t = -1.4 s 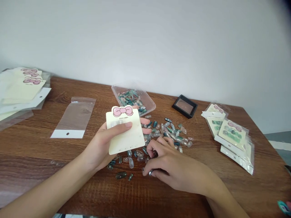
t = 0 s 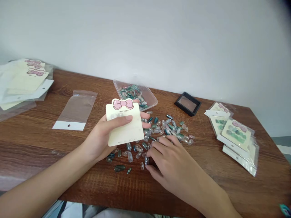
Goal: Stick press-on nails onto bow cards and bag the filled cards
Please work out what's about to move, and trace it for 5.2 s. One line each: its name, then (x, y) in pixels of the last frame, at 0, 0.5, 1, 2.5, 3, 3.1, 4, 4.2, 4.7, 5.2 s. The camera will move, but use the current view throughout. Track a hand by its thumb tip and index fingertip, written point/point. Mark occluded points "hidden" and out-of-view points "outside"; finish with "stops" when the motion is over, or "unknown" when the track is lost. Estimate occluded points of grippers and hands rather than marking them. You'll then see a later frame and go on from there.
cream card with pink bow: (125, 123) (127, 125) (127, 126) (143, 150) (144, 150) (142, 148) (130, 131) stops
clear glitter press-on nail: (146, 161) (143, 163) (142, 164) (148, 147) (148, 145) (148, 141) (133, 121) stops
translucent silver press-on nail: hidden hidden hidden hidden hidden hidden hidden (164, 142) (167, 130) (172, 127)
left hand: (135, 116)/(138, 101) (137, 119)/(138, 101) (137, 118)/(142, 104) (155, 151)/(163, 142) (155, 145)/(161, 135) (152, 143)/(156, 135) (140, 120)/(135, 104) (141, 120)/(136, 104) (141, 121)/(136, 105) (141, 122)/(141, 109)
right hand: (149, 161)/(153, 162) (146, 163)/(151, 167) (143, 167)/(148, 166) (149, 153)/(149, 148) (146, 153)/(150, 146) (148, 154)/(152, 143) (168, 144)/(165, 144) (167, 143)/(165, 143) (171, 129)/(166, 129) (170, 133)/(165, 121)

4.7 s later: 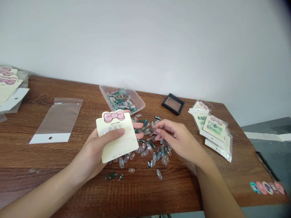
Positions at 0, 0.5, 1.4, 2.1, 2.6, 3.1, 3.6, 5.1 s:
cream card with pink bow: (117, 136) (117, 137) (118, 139) (118, 140) (119, 139) (119, 139) (120, 139) (130, 149)
clear glitter press-on nail: (118, 127) (118, 127) (119, 129) (120, 129) (120, 130) (120, 130) (121, 130) (132, 143)
translucent silver press-on nail: (155, 131) (158, 128) (158, 126) (167, 128) (155, 126) (156, 123) (152, 125) (142, 143)
left hand: (127, 125)/(124, 110) (128, 127)/(129, 114) (130, 128)/(124, 113) (130, 127)/(127, 115) (129, 128)/(127, 114) (130, 127)/(130, 115) (131, 129)/(130, 115) (141, 150)/(142, 132)
right hand: (158, 130)/(154, 130) (156, 134)/(151, 122) (159, 134)/(152, 117) (162, 131)/(158, 131) (154, 127)/(149, 129) (158, 122)/(154, 120) (155, 126)/(152, 123) (144, 149)/(141, 148)

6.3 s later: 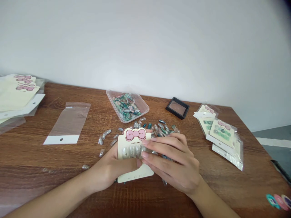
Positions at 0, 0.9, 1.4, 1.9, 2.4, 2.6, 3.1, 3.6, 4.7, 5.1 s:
cream card with pink bow: (135, 156) (133, 153) (127, 136) (122, 132) (124, 132) (124, 133) (123, 133) (133, 145) (135, 149) (136, 148)
clear glitter press-on nail: (138, 151) (134, 147) (129, 131) hidden hidden hidden hidden (134, 140) (138, 144) (138, 143)
translucent silver press-on nail: (143, 150) (139, 146) (134, 130) hidden hidden hidden hidden (138, 139) (142, 143) (143, 143)
small clear press-on nail: hidden hidden (156, 168) (156, 168) (154, 162) (152, 159) (151, 156) (150, 143) (146, 144) (146, 145)
left hand: (145, 160)/(148, 139) (143, 153)/(145, 141) (137, 133)/(140, 125) (129, 125)/(132, 118) (131, 127)/(133, 118) (131, 127)/(133, 118) (131, 126)/(133, 120) (141, 140)/(143, 132) (145, 146)/(146, 136) (144, 146)/(146, 135)
right hand: (146, 154)/(144, 156) (144, 169)/(139, 152) (171, 125)/(166, 126) (159, 170)/(158, 162) (158, 163)/(157, 163) (157, 159)/(157, 160) (155, 157)/(155, 159) (155, 146)/(152, 144) (151, 148)/(148, 146) (151, 147)/(148, 144)

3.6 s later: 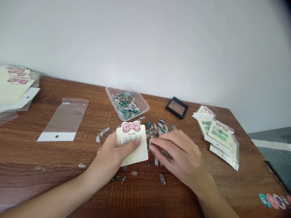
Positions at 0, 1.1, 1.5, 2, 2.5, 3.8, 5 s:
cream card with pink bow: (132, 144) (135, 148) (136, 147) (131, 140) (124, 133) (123, 133) (122, 135)
clear glitter press-on nail: (133, 139) (138, 142) (138, 142) (133, 135) (126, 126) (125, 126) (126, 133)
translucent silver press-on nail: (138, 138) (142, 142) (143, 142) (138, 134) (130, 126) (129, 125) (130, 133)
small clear press-on nail: (151, 142) (146, 143) (147, 144) (142, 135) (133, 126) (132, 126) (133, 132)
long silvery press-on nail: hidden hidden hidden hidden hidden (152, 134) (161, 128)
left hand: (141, 139)/(143, 130) (145, 145)/(146, 135) (144, 145)/(146, 134) (140, 136)/(141, 128) (134, 127)/(135, 119) (134, 125)/(135, 118) (120, 119)/(135, 118)
right hand: (155, 145)/(152, 143) (151, 147)/(147, 145) (151, 146)/(148, 143) (151, 151)/(146, 137) (153, 150)/(151, 148) (156, 137)/(150, 134) (162, 127)/(161, 122)

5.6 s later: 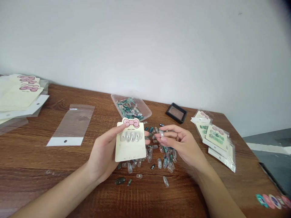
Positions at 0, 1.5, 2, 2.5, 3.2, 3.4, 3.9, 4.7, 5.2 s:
cream card with pink bow: (130, 140) (137, 151) (139, 149) (139, 154) (139, 155) (139, 155) (139, 155) (140, 154) (137, 152)
clear glitter press-on nail: (133, 137) (140, 147) (141, 143) (142, 149) (142, 149) (142, 149) (142, 149) (142, 149) (139, 146)
translucent silver press-on nail: (137, 137) (144, 147) (144, 143) (145, 149) (145, 148) (145, 148) (145, 149) (145, 149) (142, 145)
small clear press-on nail: (141, 136) (147, 146) (147, 142) (147, 147) (147, 147) (147, 147) (147, 147) (147, 147) (144, 143)
long silvery press-on nail: (162, 134) (153, 141) (152, 150) (137, 165) (136, 165) (136, 165) (137, 165) (136, 164) (134, 162)
left hand: (128, 122)/(141, 123) (139, 130)/(149, 131) (136, 127)/(145, 125) (135, 133)/(147, 131) (137, 132)/(150, 130) (137, 131)/(151, 133) (136, 132)/(152, 136) (136, 132)/(151, 135) (133, 129)/(150, 144)
right hand: (161, 138)/(160, 130) (157, 145)/(152, 139) (157, 153)/(154, 145) (144, 166)/(138, 161) (143, 166)/(136, 160) (144, 167)/(137, 160) (144, 166)/(139, 161) (143, 167)/(136, 161) (143, 174)/(136, 158)

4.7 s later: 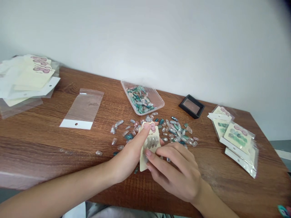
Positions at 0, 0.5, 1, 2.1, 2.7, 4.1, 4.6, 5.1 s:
cream card with pink bow: (150, 146) (148, 144) (148, 143) (151, 147) (147, 142) (145, 139) stops
clear glitter press-on nail: (153, 142) (151, 137) (150, 137) (153, 141) hidden (148, 131) stops
translucent silver press-on nail: (156, 141) (155, 137) (154, 137) (158, 142) (154, 136) (153, 134) stops
small clear press-on nail: (158, 140) (157, 136) (156, 136) (162, 141) (158, 136) (156, 134) stops
long silvery press-on nail: (146, 156) (145, 154) (144, 153) (145, 157) (140, 150) (138, 146) stops
clear glitter press-on nail: hidden hidden hidden hidden (178, 123) (184, 123) (180, 124) (184, 127)
left hand: (148, 122)/(163, 128) (144, 119)/(163, 137) (145, 119)/(162, 137) (161, 151)/(166, 142) (156, 135)/(162, 134) (153, 131)/(159, 133) stops
right hand: (153, 159)/(147, 153) (153, 167)/(147, 150) (151, 169)/(145, 153) (182, 123)/(175, 120) (179, 123)/(176, 124) (185, 125)/(181, 117) (184, 127)/(177, 119) (186, 124)/(182, 127)

